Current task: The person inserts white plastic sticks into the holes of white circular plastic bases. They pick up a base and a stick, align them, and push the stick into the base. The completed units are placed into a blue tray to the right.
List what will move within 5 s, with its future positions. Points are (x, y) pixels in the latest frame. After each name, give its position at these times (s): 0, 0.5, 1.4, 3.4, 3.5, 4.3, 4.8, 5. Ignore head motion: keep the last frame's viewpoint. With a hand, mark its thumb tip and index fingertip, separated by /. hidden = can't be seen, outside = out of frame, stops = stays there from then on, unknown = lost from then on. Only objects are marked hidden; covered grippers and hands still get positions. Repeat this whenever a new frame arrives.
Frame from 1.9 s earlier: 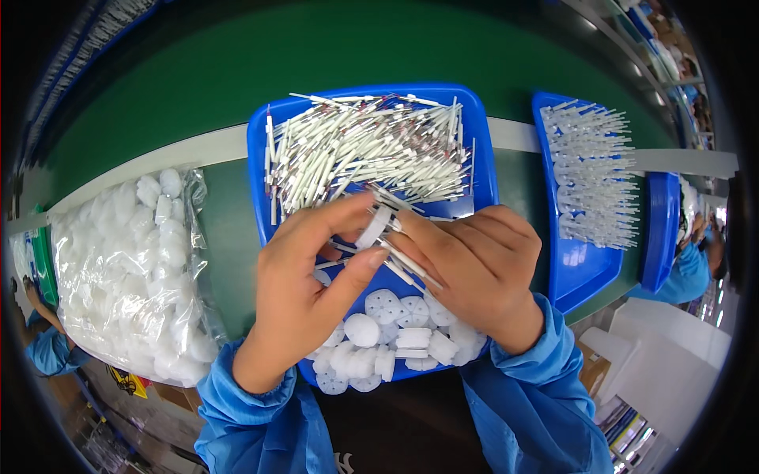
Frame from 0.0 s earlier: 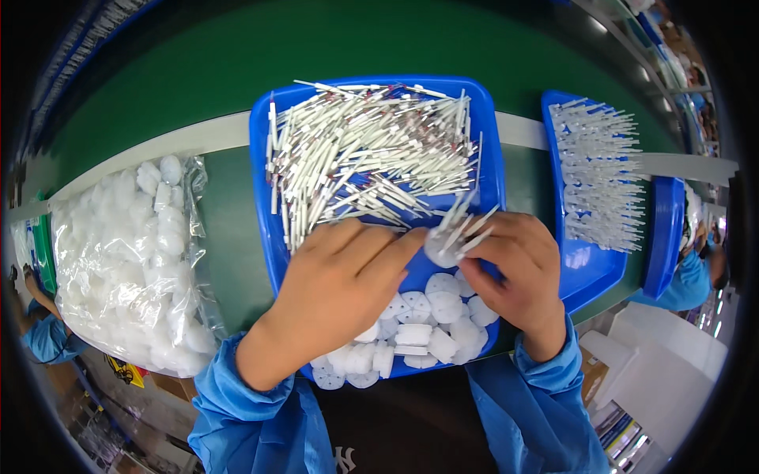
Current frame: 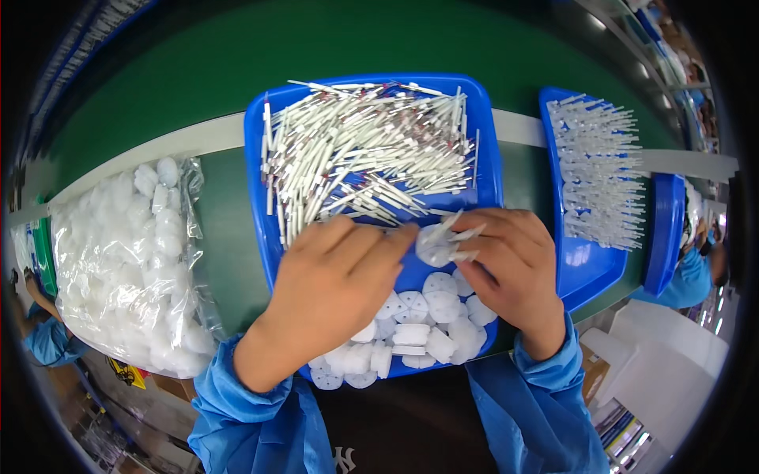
white round plastic base with sticks: (435, 245) (414, 255) (585, 234) (598, 246) stops
white round perforated plastic base: hidden hidden hidden (375, 201) (374, 200) (375, 210) (395, 226) (406, 232)
thin white plastic stick: hidden hidden hidden (411, 215) (411, 213) (418, 212) (398, 223) (389, 229)
left hand: (384, 268)/(413, 221) (391, 261)/(401, 245) (347, 277)/(364, 258) (366, 215)/(392, 169) (365, 215)/(391, 168) (385, 233)/(383, 172) (389, 246)/(399, 202) (393, 250)/(409, 205)
right hand: (456, 259)/(455, 244) (436, 261)/(437, 250) (589, 250)/(594, 256) (409, 234)/(414, 210) (407, 233)/(413, 210) (402, 222)/(410, 198) (413, 238)/(415, 195) (423, 235)/(425, 198)

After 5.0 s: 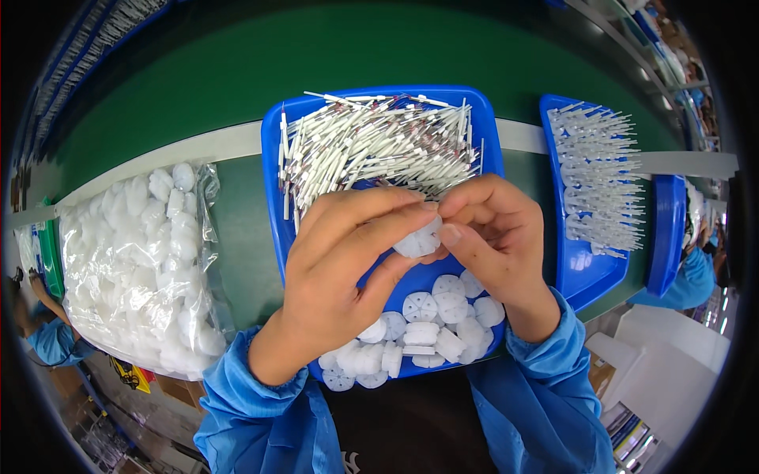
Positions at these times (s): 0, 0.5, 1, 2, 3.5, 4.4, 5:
white round perforated plastic base: (417, 236) (332, 212) (362, 198) (386, 215) (409, 241) (362, 199) (378, 207)
thin white plastic stick: (402, 232) (379, 246) (393, 244) (416, 245) hidden (385, 252) (397, 259)
thin white plastic stick: hidden hidden (428, 218) (417, 214) hidden (400, 237) (412, 250)
thin white plastic stick: hidden hidden hidden hidden hidden (446, 215) (431, 226)
left hand: (404, 253)/(421, 210) (350, 227)/(346, 178) (363, 215)/(361, 161) (375, 228)/(393, 190) (409, 257)/(421, 212) (367, 210)/(373, 168) (375, 223)/(381, 179)
right hand: (432, 238)/(435, 203) (411, 258)/(416, 244) (435, 228)/(438, 207) (411, 230)/(417, 221) (416, 241)/(422, 213) (466, 224)/(455, 207) (423, 232)/(425, 212)

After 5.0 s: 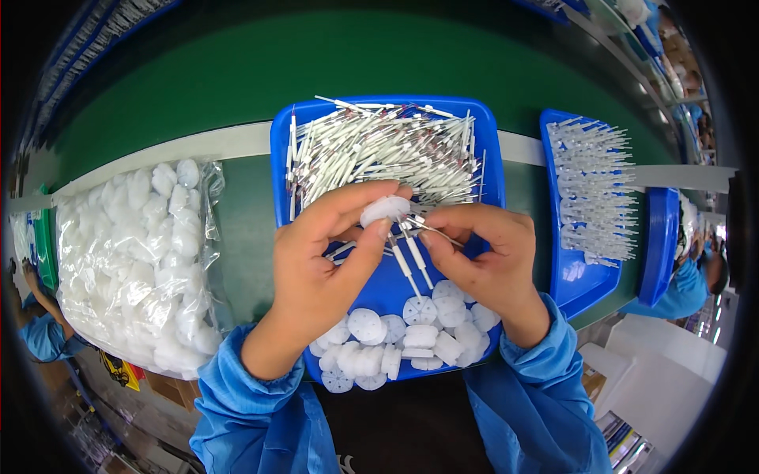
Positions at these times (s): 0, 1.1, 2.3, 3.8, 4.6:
white round perforated plastic base: (385, 211) (399, 223) (417, 254) (398, 224) (400, 243)
left hand: (382, 227)/(389, 184) (404, 244)/(402, 191) (403, 263)/(427, 224) (389, 240)/(406, 202) (405, 265)/(408, 216)
right hand: (426, 238)/(429, 218) (421, 232)/(425, 214) (430, 248)/(434, 227) (419, 234)/(427, 223) (419, 252)/(422, 218)

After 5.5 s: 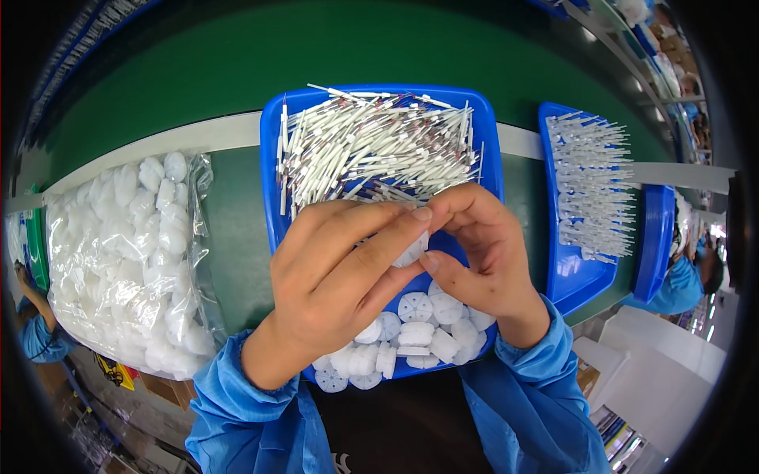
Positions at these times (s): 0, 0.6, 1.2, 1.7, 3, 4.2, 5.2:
white round perforated plastic base: (409, 245) (336, 213) (373, 201) (371, 197) (392, 225) (426, 252) (574, 260)
left hand: (405, 267)/(415, 219) (313, 210)/(335, 174) (359, 219)/(370, 167) (357, 224)/(375, 179) (395, 254)/(389, 201) (388, 261)/(424, 230) (357, 270)/(375, 252)
right hand: (420, 261)/(424, 215) (425, 235)/(422, 227) (422, 238)/(426, 219) (428, 236)/(422, 210) (435, 231)/(436, 195) (446, 261)/(443, 245) (567, 276)/(575, 274)

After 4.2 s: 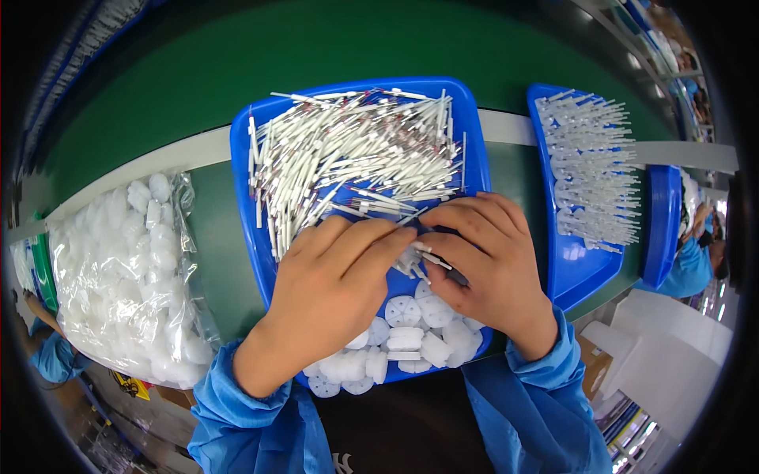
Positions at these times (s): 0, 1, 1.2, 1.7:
white round perforated plastic base: (407, 257) (578, 251) (584, 243) (584, 243)
left hand: (374, 265)/(408, 232) (345, 275)/(360, 256) (344, 269)/(359, 256) (342, 299)/(343, 276)
right hand: (436, 261)/(430, 245) (571, 267)/(579, 264) (567, 261)/(572, 263) (400, 244)/(404, 240)

